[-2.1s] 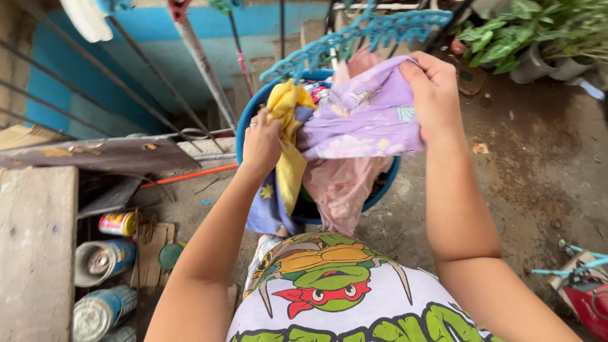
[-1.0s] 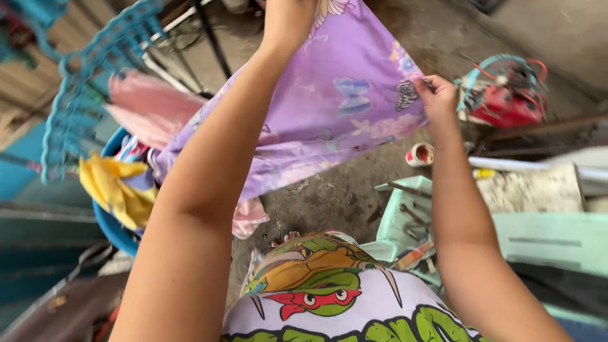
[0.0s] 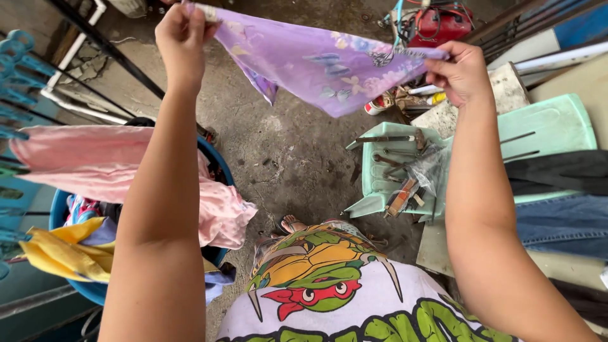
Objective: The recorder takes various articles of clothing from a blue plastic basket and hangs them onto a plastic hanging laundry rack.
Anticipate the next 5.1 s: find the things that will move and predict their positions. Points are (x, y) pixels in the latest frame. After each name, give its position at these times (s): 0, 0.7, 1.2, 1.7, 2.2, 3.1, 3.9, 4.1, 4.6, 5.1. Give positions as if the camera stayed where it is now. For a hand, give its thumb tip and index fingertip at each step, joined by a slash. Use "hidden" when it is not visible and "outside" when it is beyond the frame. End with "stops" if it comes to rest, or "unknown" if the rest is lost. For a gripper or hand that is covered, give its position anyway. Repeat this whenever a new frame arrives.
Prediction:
purple butterfly-print cloth: (313, 62) (269, 85) (140, 221) (185, 258) (179, 279) (177, 287) (179, 257) (179, 257) (173, 261) (185, 258)
yellow and blue star-print cloth: (76, 252) (76, 252) (76, 252) (76, 252) (76, 252) (76, 252) (76, 252) (76, 252) (76, 252) (103, 338)
blue plastic clip hanger: (17, 143) (17, 143) (17, 143) (40, 187) (63, 207) (71, 205) (40, 198) (23, 215) outside outside
left hand: (199, 8)/(207, 20) (153, 103)/(162, 115) (37, 277)/(46, 269) (103, 242)/(112, 240) (100, 271)/(109, 267) (87, 282)/(92, 282) (127, 223)/(126, 226) (127, 219)/(126, 223) (117, 217)/(120, 222) (187, 238)/(127, 294)
right hand: (427, 62)/(432, 56) outside (106, 108)/(114, 98) (58, 225)/(76, 234) (74, 245)/(90, 253) (97, 250)/(101, 246) (72, 205)/(84, 215) (69, 214)/(72, 218) (74, 216)/(75, 219) (147, 249)/(154, 243)

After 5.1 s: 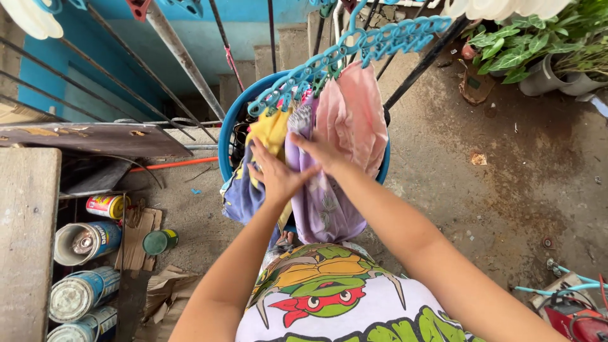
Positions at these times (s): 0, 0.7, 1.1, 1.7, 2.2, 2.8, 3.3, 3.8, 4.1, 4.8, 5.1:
purple butterfly-print cloth: (318, 185) (300, 188) (306, 182) (342, 194) (342, 206) stops
red, white and blue striped cloth: hidden (305, 96) (360, 101) (493, 167) (566, 248) (487, 291) (450, 279) (493, 286) (478, 271) (458, 252) (450, 253)
yellow and blue star-print cloth: (257, 166) (252, 155) (256, 143) (276, 147) (266, 200) stops
left hand: (318, 167)/(254, 140) (251, 145)/(255, 136) (275, 128)/(263, 112) (344, 154)/(329, 108) (393, 182)/(411, 161) (508, 217)/(491, 245) (417, 248)/(425, 221) (389, 228)/(394, 217) (414, 137)/(422, 136) (475, 128)/(476, 124) (410, 115)/(409, 113)
right hand: (293, 136)/(291, 134) (298, 106)/(301, 107) (415, 87)/(416, 80) outside outside (505, 285)/(520, 276) (552, 269)/(546, 275) outside (585, 333)/(599, 339) (531, 295)/(541, 286) (539, 299)/(556, 294)

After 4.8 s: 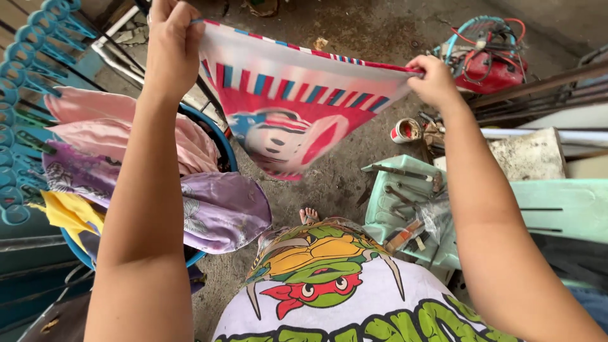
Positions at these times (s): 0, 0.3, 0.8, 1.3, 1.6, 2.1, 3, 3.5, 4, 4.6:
red, white and blue striped cloth: (295, 105) (295, 111) (291, 108) (276, 112) (175, 126) (171, 153) (172, 142) (170, 141) (169, 142) (168, 148)
blue plastic clip hanger: (24, 100) (24, 100) (24, 100) (24, 100) (24, 100) (24, 100) outside outside outside (15, 154)
left hand: (197, 21)/(193, 18) (186, 64)/(185, 63) (180, 103)/(170, 104) (152, 116)/(155, 121) outside (14, 157)/(27, 154) (104, 108)/(110, 109) (101, 106)/(108, 108) (90, 102)/(102, 103) (139, 89)/(124, 88)
right hand: (411, 80)/(408, 67) (405, 75)/(407, 60) (403, 33)/(402, 30) outside outside (129, 44)/(129, 37) (69, 74)/(67, 72) (67, 75)/(68, 72) (72, 78)/(74, 79) (140, 81)/(131, 75)

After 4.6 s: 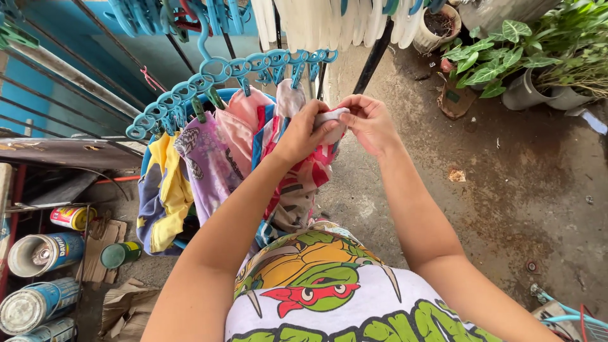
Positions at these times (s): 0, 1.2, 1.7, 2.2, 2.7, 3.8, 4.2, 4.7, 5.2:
purple butterfly-print cloth: (209, 163) (209, 163) (209, 163) (209, 163) (209, 163) (217, 185) (199, 190) (216, 189) (206, 170)
red, white and blue striped cloth: (299, 161) (304, 173) (304, 173) (305, 174) (304, 160) (351, 126) stops
yellow and blue star-print cloth: (164, 195) (164, 195) (164, 195) (164, 195) (164, 195) (177, 179) (213, 147) (173, 166) (185, 147)
blue plastic clip hanger: (223, 81) (228, 90) (227, 90) (226, 92) (303, 64) stops
pale pink cloth: (243, 123) (243, 123) (243, 123) (243, 123) (243, 123) (243, 123) (286, 123) (290, 125) (293, 120)
left hand: (336, 123)/(327, 109) (318, 113)/(313, 108) (319, 112)/(313, 112) (317, 107)/(314, 106) (288, 141)/(275, 117) (220, 198)/(215, 182) (171, 151)/(180, 150) (214, 172)/(196, 157) (222, 185)/(214, 157)
right hand: (341, 115)/(341, 105) (319, 83)/(317, 77) (319, 83)/(318, 77) (317, 84)/(318, 80) (313, 93)/(336, 77) (224, 173)/(219, 166) (285, 164)/(280, 150) (279, 169)/(277, 154) (288, 155)/(279, 138)

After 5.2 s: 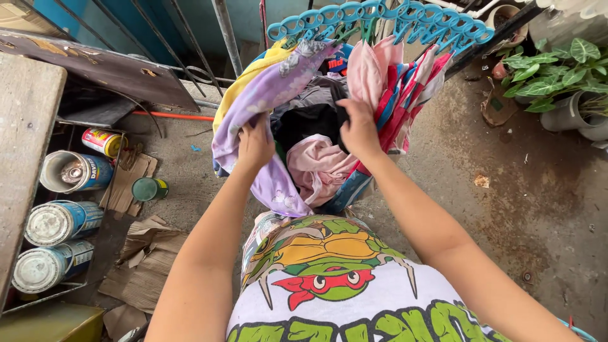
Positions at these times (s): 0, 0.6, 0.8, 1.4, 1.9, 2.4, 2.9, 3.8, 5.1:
purple butterfly-print cloth: (257, 119) (259, 120) (259, 120) (252, 125) (256, 124) (268, 117) (273, 112) (278, 160) (278, 160)
dark Puma underwear with blue waistband: (336, 64) (336, 64) (336, 64) (336, 64) (336, 64) (352, 61) (359, 64) (386, 77) (491, 220)
yellow and blue star-print cloth: (242, 90) (248, 87) (250, 89) (252, 88) (252, 79) (275, 136) stops
pale pink cloth: (367, 84) (378, 88) (396, 133) stops
black garment: (312, 123) (309, 128) (310, 129) (313, 131) (313, 143) (324, 188) stops
left hand: (266, 139)/(264, 107) (276, 138)/(283, 132) (279, 132)/(275, 112) (271, 113)/(270, 109) (269, 118)/(268, 112) (333, 106)/(328, 81) (325, 98)/(321, 85) (346, 121)/(342, 107) (450, 162)/(427, 161)
right hand: (346, 120)/(343, 100) (331, 130)/(323, 111) (327, 132)/(326, 102) (318, 146)/(316, 110) (312, 152)/(315, 149) (332, 82)/(339, 72) (356, 59)/(351, 60) (417, 103)/(415, 84) (527, 180)/(525, 167)

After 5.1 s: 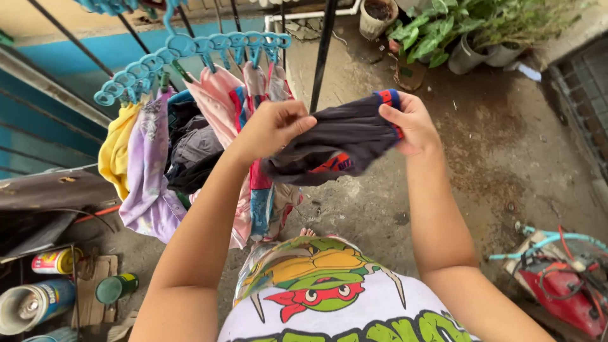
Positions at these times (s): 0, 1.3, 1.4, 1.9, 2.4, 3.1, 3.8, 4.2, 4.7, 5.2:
dark Puma underwear with blue waistband: (333, 141) (342, 148) (338, 137) (331, 150) (286, 155) (290, 159) (288, 158) (283, 162) (285, 160) (289, 152)
blue plastic clip hanger: (188, 57) (188, 57) (188, 57) (188, 57) (188, 57) (210, 84) (210, 82) (206, 83) (212, 82) (201, 88)
left hand: (313, 120)/(300, 128) (330, 144)/(329, 112) (336, 148)/(324, 107) (312, 135)/(305, 125) (260, 110)/(263, 115) (258, 104)/(266, 106) (258, 99)/(261, 99) (270, 112)/(269, 109) (265, 107)/(267, 103) (221, 30)/outside
right hand: (381, 108)/(376, 100) (377, 141)/(368, 130) (363, 139)/(365, 119) (346, 122)/(348, 107) (277, 73)/(273, 50) (254, 92)/(266, 82) (264, 105)/(260, 72) (268, 98)/(269, 83) (268, 97)/(272, 92) (237, 76)/(239, 75)

